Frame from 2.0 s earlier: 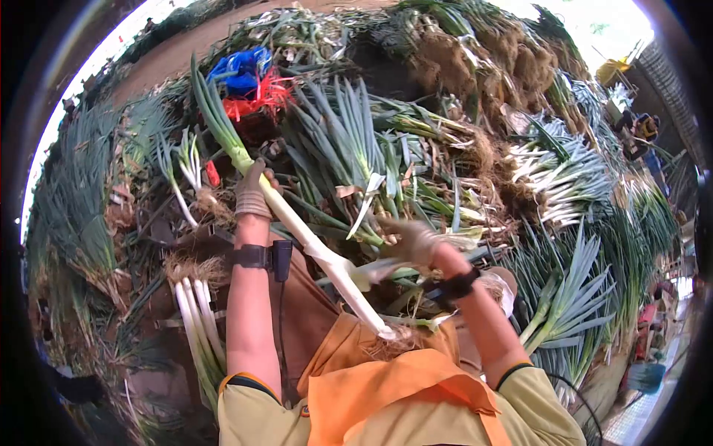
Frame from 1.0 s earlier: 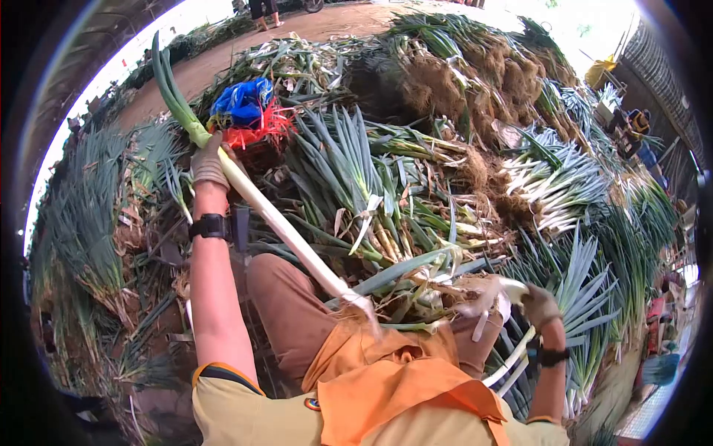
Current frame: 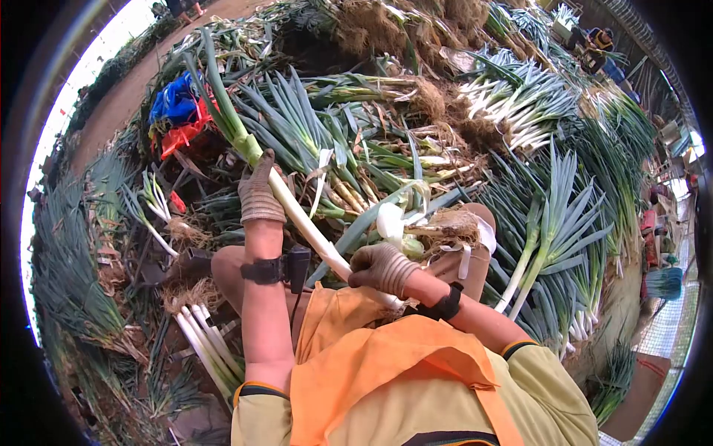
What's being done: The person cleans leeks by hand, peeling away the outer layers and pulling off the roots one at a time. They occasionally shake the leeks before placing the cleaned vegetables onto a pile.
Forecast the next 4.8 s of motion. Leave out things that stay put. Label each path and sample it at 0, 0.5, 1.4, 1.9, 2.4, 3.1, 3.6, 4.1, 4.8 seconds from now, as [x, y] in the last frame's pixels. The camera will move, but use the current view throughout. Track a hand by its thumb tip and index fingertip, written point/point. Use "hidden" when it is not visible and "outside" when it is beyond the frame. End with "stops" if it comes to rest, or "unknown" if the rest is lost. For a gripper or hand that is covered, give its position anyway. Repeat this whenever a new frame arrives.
long thick leek: [284, 198] [279, 200] [248, 202] [270, 208] [267, 225] [245, 194] [208, 173] [233, 180] [274, 198]
left hand: [270, 151]/[267, 163] [256, 161]/[257, 161] [225, 167]/[225, 167] [248, 172]/[244, 171] [243, 180]/[241, 173] [202, 152]/[223, 125] [144, 116]/[151, 116] [199, 123]/[199, 132] [238, 144]/[255, 131]
right hand: [353, 283]/[354, 272] [383, 286]/[386, 281] [365, 275]/[358, 267] [363, 297]/[357, 295] [358, 298]/[365, 298] [382, 267]/[382, 262] [436, 278]/[423, 273] [433, 243]/[430, 224] [390, 288]/[384, 285]

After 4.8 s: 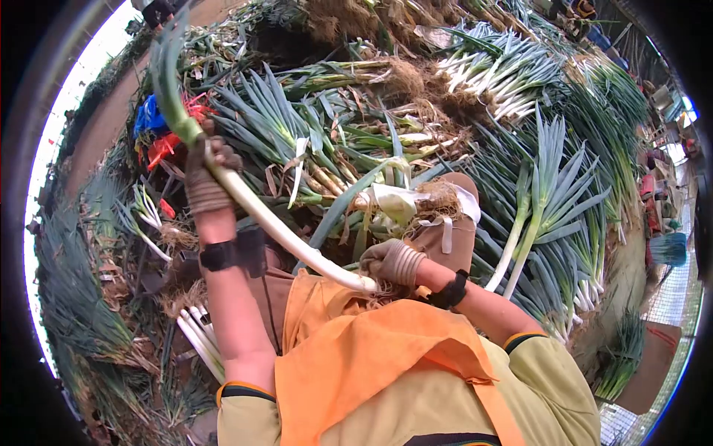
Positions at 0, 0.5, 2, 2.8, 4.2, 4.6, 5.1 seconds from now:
long thick leek: [236, 187] [243, 137] hidden hidden hidden hidden hidden
slender green-topped leek: hidden hidden [303, 201] [220, 132] [244, 151] [247, 157] [253, 155]
left hand: [196, 141]/[211, 127] [200, 51]/[202, 56] [297, 205]/[307, 210] [199, 98]/[197, 96] [237, 167]/[242, 149] [238, 171]/[242, 148] [255, 168]/[262, 162]
right hand: [368, 268]/[362, 265] [380, 188]/[363, 154] [361, 220]/[364, 209] [246, 156]/[251, 137] [330, 232]/[327, 203] [326, 240]/[315, 214] [342, 248]/[326, 241]

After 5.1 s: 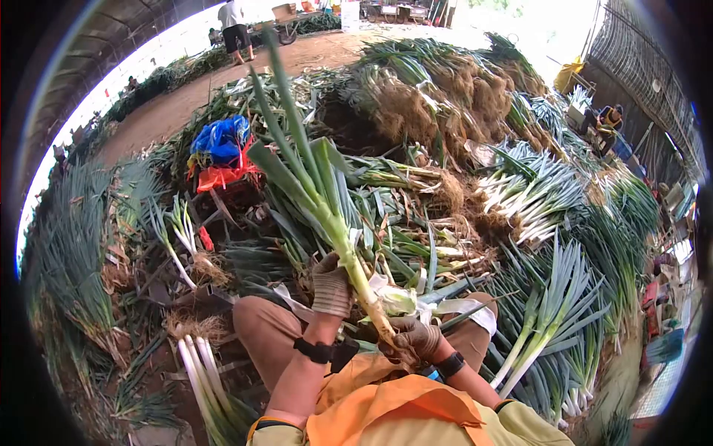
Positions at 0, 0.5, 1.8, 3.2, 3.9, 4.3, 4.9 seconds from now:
slender green-topped leek: [341, 243] [327, 244] [298, 245] [308, 251] [324, 255] [268, 286] [264, 294]
left hand: [341, 255]/[348, 252] [323, 253]/[331, 249] [291, 213]/[288, 218] [298, 212]/[299, 206] [307, 225]/[324, 213] [242, 255]/[244, 259] [239, 259]/[237, 266]
right hand: [396, 339]/[378, 330] [385, 324]/[380, 303] [361, 310]/[353, 301] [363, 318]/[363, 316] [375, 304]/[362, 305] [387, 297]/[374, 299] [486, 326]/[475, 333]

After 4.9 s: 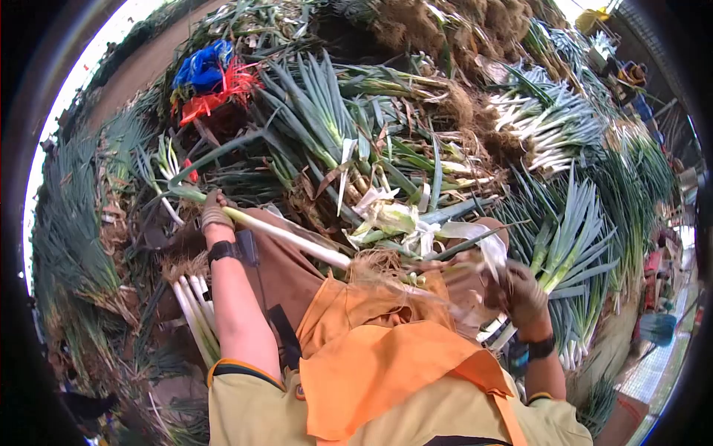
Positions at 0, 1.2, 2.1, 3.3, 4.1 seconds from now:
leek with yellowish stalk: hidden hidden hidden [372, 160] [398, 121]
left hand: [217, 186]/[216, 194] [226, 184]/[230, 195] [356, 225]/[356, 224] [349, 213]/[355, 212] [402, 78]/[427, 87]
right hand: [497, 265]/[483, 272] [406, 260]/[400, 222] [464, 127]/[464, 130] [375, 189]/[382, 190] [413, 200]/[403, 196]

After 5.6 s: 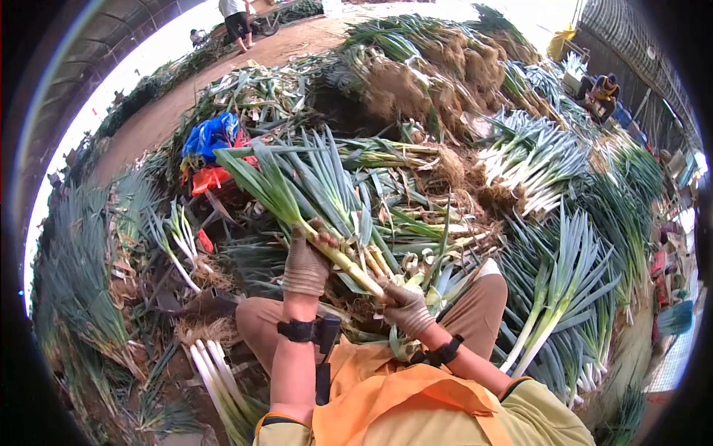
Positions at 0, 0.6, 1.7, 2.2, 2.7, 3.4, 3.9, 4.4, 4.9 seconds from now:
leek with yellowish stalk: [321, 243] [326, 246] [333, 249] [339, 246] [333, 249] [358, 237] [329, 256] stops
left hand: [298, 228]/[319, 223] [318, 245]/[323, 253] [306, 220]/[317, 217] [350, 266]/[353, 261] [322, 235]/[329, 223] [384, 314]/[384, 311] [327, 244]/[329, 255] [315, 245]/[329, 244] [322, 251]/[329, 242]
right hand: [383, 307]/[381, 286] [389, 307]/[386, 288] [386, 305]/[381, 308] [393, 300]/[382, 302] [380, 305]/[378, 291] [394, 292]/[388, 287] [378, 320]/[374, 296] [380, 315]/[377, 288] [383, 312]/[381, 287]

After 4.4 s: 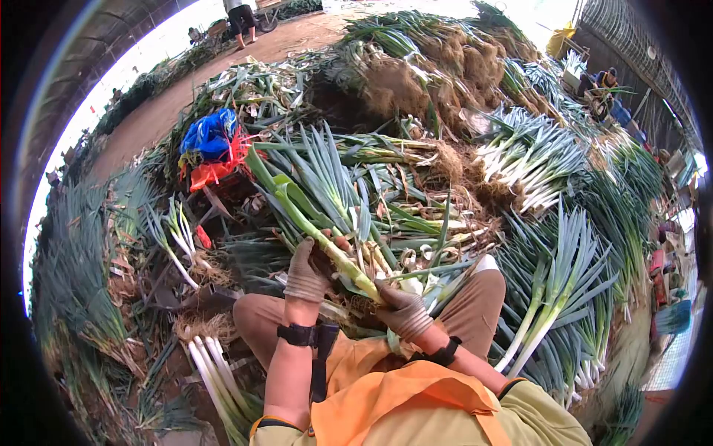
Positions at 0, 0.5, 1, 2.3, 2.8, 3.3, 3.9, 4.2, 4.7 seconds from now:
leek with yellowish stalk: [329, 248] [329, 251] [336, 250] [364, 250] [352, 252] [339, 244] [347, 250] [353, 252] [318, 263]
left hand: [313, 240]/[327, 239] [320, 246]/[327, 237] [329, 247]/[334, 261] [417, 339]/[411, 338] [332, 238]/[335, 249] [332, 246]/[341, 234] [327, 232]/[341, 223] [339, 242]/[348, 231] [303, 261]/[309, 247]
right hand: [378, 310]/[375, 282] [382, 307]/[379, 282] [390, 300]/[385, 278] [396, 275]/[391, 276] [394, 301]/[392, 277] [377, 308]/[378, 290] [384, 310]/[380, 296] [393, 317]/[384, 296] [376, 323]/[369, 318]

